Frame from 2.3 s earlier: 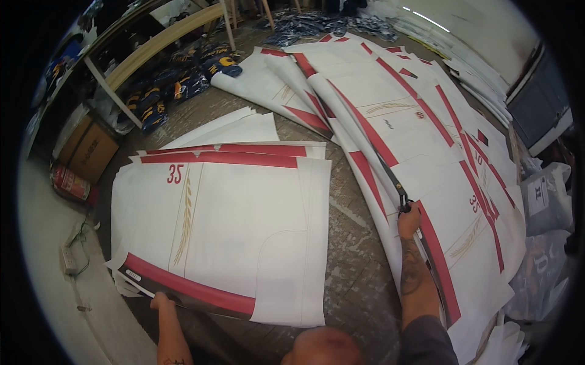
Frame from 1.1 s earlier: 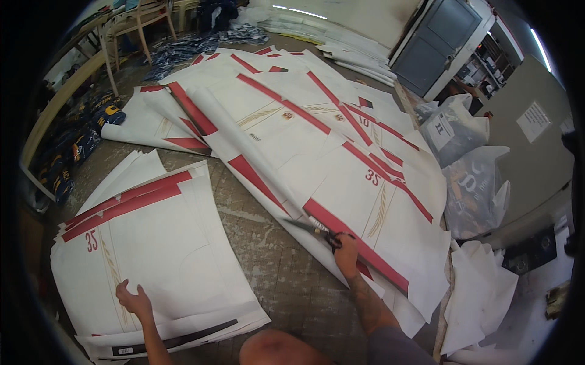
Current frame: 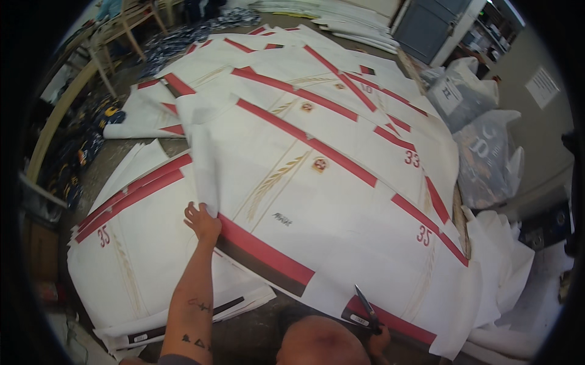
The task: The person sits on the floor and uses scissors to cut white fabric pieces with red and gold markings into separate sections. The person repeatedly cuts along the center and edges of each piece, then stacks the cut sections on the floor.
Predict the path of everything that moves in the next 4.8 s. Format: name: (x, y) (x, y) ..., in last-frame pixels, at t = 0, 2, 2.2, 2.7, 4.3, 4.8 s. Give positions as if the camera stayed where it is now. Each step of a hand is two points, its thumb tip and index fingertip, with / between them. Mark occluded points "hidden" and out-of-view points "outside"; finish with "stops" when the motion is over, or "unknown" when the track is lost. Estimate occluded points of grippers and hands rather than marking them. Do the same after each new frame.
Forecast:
black scissors: (369, 311) (268, 257) (245, 210) (268, 234) (274, 178) (254, 165)
white and red panel numbered 35: (411, 278) (317, 188) (317, 188) (316, 193) (176, 256) (161, 265)
white and red panel with crest: (283, 192) (167, 249) (170, 264) (160, 259) hidden hidden
white and red panel numbered 33: (416, 178) hidden hidden hidden (398, 198) (386, 200)
left hand: (214, 219)/(205, 207) (268, 292)/(267, 292) (285, 316)/(284, 314) (262, 285)/(262, 281) (147, 330)/(141, 323) (136, 340)/(133, 346)
right hand: (376, 331)/(378, 327) (275, 271)/(274, 277) (246, 222)/(250, 230) (275, 258)/(287, 240) (291, 194)/(294, 185) (274, 179)/(274, 173)

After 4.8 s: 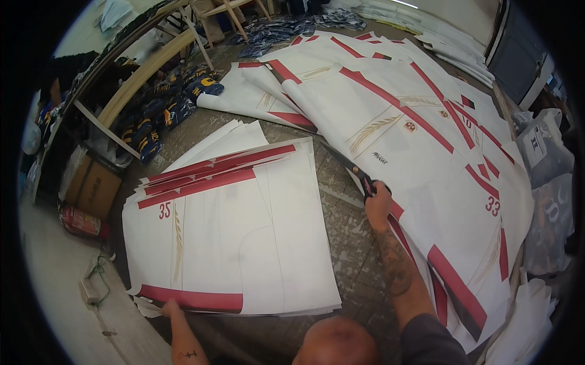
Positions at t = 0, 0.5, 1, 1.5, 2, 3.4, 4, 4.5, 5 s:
black scissors: (357, 172) (334, 277) (407, 289) (386, 290) (360, 280) (346, 275) (331, 175) (349, 223) (245, 209)
white and red panel numbered 35: (224, 237) (182, 256) (182, 256) (182, 256) (182, 256) (182, 256) hidden hidden hidden
white and red panel numbered 33: (466, 242) (449, 256) (447, 253) (432, 226) (421, 207) (421, 207) (421, 207) (401, 209) (291, 193)
white and red panel with crest: (375, 137) (319, 170) (292, 179) (263, 203) (239, 177) (247, 193) (195, 232) (202, 237) (167, 250)
left hand: (169, 296)/(163, 300) (302, 260)/(265, 239) (252, 237)/(261, 237) (260, 252)/(244, 245) (327, 261)/(329, 254) (327, 287)/(327, 285) (332, 298)/(332, 292) (236, 282)/(222, 284) (283, 274)/(278, 272)
right hand: (373, 191)/(374, 186) (340, 297)/(346, 294) (388, 294)/(390, 295) (402, 313)/(402, 316) (356, 279)/(356, 284) (348, 290)/(338, 298) (328, 206)/(336, 196) (364, 236)/(365, 233) (259, 238)/(256, 228)

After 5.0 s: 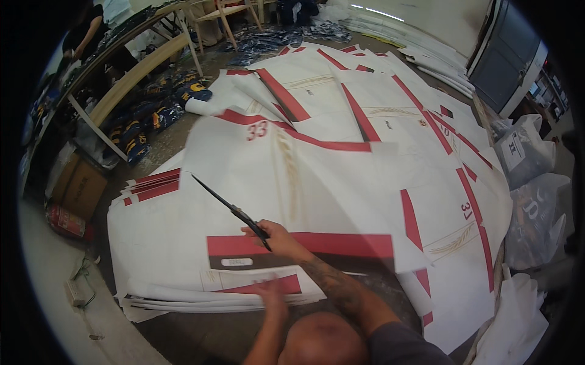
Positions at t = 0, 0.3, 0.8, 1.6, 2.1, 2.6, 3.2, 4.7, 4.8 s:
black scissors: (239, 214) (346, 206) (383, 212) (382, 255) (392, 286) (377, 324) (384, 277) (333, 194) (340, 207)
white and red panel numbered 33: (292, 196) (285, 184) (232, 231) (196, 238) (221, 238) (221, 238) (221, 238) hidden hidden
white and red panel numbered 37: (452, 237) (452, 237) (452, 237) (412, 277) (431, 297) (433, 325) (422, 227) (404, 224) (404, 224)
white and red panel with crest: (393, 117) (393, 117) (393, 117) (393, 117) (393, 117) (368, 197) (267, 185) (239, 250) (232, 243)
left hand: (275, 278)/(268, 277) (209, 242)/(212, 247) (153, 298)/(155, 298) (187, 255)/(171, 240) (251, 272)/(235, 255) (341, 230)/(321, 222) (226, 240)/(222, 236) (331, 322)/(334, 321) (328, 309)/(330, 307)
right hand: (254, 242)/(251, 232) (352, 228)/(357, 222) (390, 234)/(395, 224) (390, 280)/(391, 271) (396, 314)/(398, 306) (375, 356)/(382, 353) (388, 298)/(392, 295) (331, 213)/(329, 216) (332, 231)/(341, 224)

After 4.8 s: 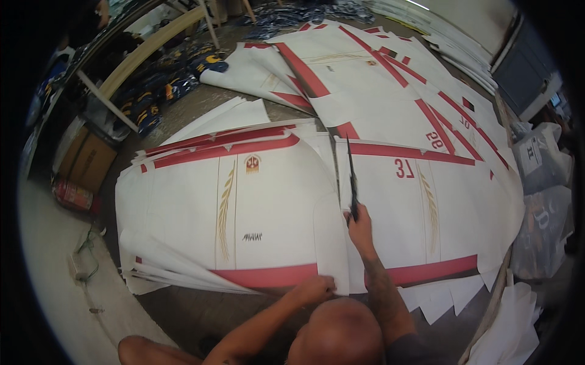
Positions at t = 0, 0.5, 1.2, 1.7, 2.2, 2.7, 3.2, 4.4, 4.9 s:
black scissors: (353, 185) (351, 213) (355, 194) (362, 173) (381, 298) (391, 279) (358, 290) (364, 231) (379, 227)
white and red panel numbered 37: (416, 210) (413, 205) (265, 196) (217, 208) (209, 213) (209, 213) (209, 213) hidden hidden
white and red panel with crest: (238, 214) (218, 217) hidden hidden hidden hidden hidden hidden hidden
white and red panel numbered 56: (430, 139) (430, 139) (430, 139) (429, 184) (430, 274) (437, 230) (445, 211) (441, 241) (445, 238)
white and red panel with crest: (334, 64) (334, 64) (334, 64) (334, 64) (337, 127) (294, 139) (290, 155) (250, 196) (243, 204)
left hand: (330, 291)/(332, 290) (322, 286)/(317, 275) (194, 243)/(197, 242) (168, 263)/(169, 262) (288, 206)/(264, 196) (277, 216)/(275, 212) (330, 260)/(338, 241) (329, 266)/(325, 255) (284, 283)/(279, 275)
right hand: (343, 210)/(352, 204) (369, 233)/(368, 226) (363, 212)/(369, 208) (377, 193)/(378, 187) (377, 322)/(384, 321) (390, 304)/(395, 298) (353, 324)/(348, 325) (357, 253)/(376, 246) (374, 246)/(390, 239)

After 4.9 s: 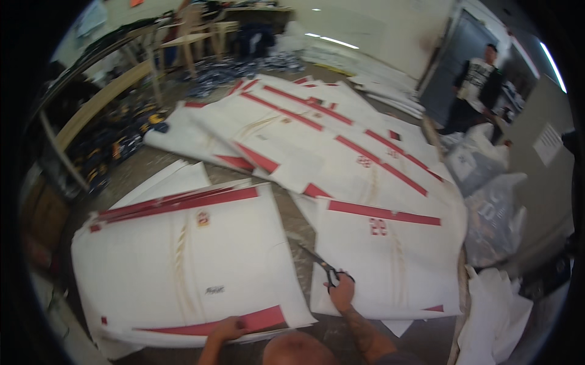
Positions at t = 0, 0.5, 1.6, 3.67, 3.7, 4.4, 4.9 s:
black scissors: (325, 266) (312, 229) (306, 195) (332, 218) (333, 219) (331, 283) (344, 280)
white and red panel numbered 56: (388, 260) (381, 254) (186, 270) (167, 284) stops
white and red panel numbered 58: (370, 182) (370, 182) (361, 188) (384, 268) (384, 268) (375, 268) (379, 263)
white and red panel with crest: (265, 128) (265, 128) (265, 128) (245, 242) (243, 244) (214, 241) (200, 267)
left hand: (249, 332)/(242, 326) (295, 337)/(285, 321) (140, 330)/(140, 338) (315, 333)/(316, 346) (316, 330)/(318, 345) (181, 267)/(159, 249) (138, 306)/(129, 316)
right hand: (325, 283)/(338, 274) (318, 252)/(320, 248) (323, 203)/(323, 196) (325, 236)/(323, 237) (325, 238)/(325, 237) (331, 303)/(344, 291) (350, 297)/(353, 291)

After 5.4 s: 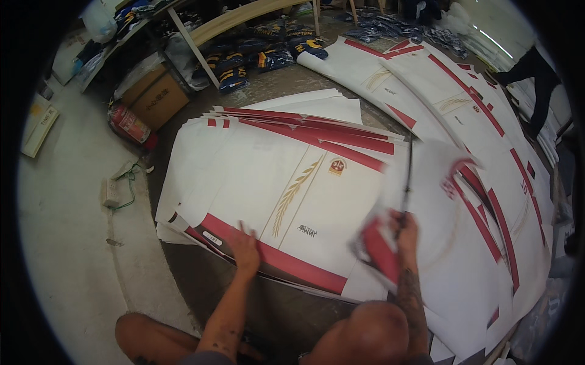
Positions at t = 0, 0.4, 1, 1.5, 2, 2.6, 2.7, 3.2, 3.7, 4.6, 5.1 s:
black scissors: (405, 196) (355, 204) (433, 306) (432, 289) (417, 273) (443, 233) (462, 211) (481, 169) (500, 144) (431, 291) (392, 318)
white and red panel numbered 58: (434, 233) (394, 205) (411, 197) (309, 176) (304, 198) (298, 193) stops
white and red panel with crest: (292, 201) (263, 195) (263, 195) hidden hidden hidden hidden hidden hidden hidden hidden
white and red sheet numbered 70: (484, 146) (484, 146) (484, 146) (484, 146) (484, 146) (484, 146) (484, 146) (487, 149) (476, 174) (427, 215) (418, 203)
left hand: (251, 245)/(250, 228) (308, 238)/(294, 235) (324, 187)/(324, 190) (208, 199)/(201, 195) (303, 292)/(310, 281) (374, 274)/(385, 268) (408, 262)/(419, 254) (413, 263)/(431, 231) (417, 257)/(431, 231) (314, 199)/(295, 196) (352, 267)/(360, 256)
right hand: (393, 218)/(394, 213) (353, 233)/(357, 228) (414, 316)/(417, 318) (413, 302)/(415, 302) (402, 284)/(405, 284) (443, 254)/(447, 251) (462, 234)/(466, 231) (486, 191)/(488, 187) (487, 162)/(491, 165) (427, 315)/(433, 310) (386, 348)/(379, 354)

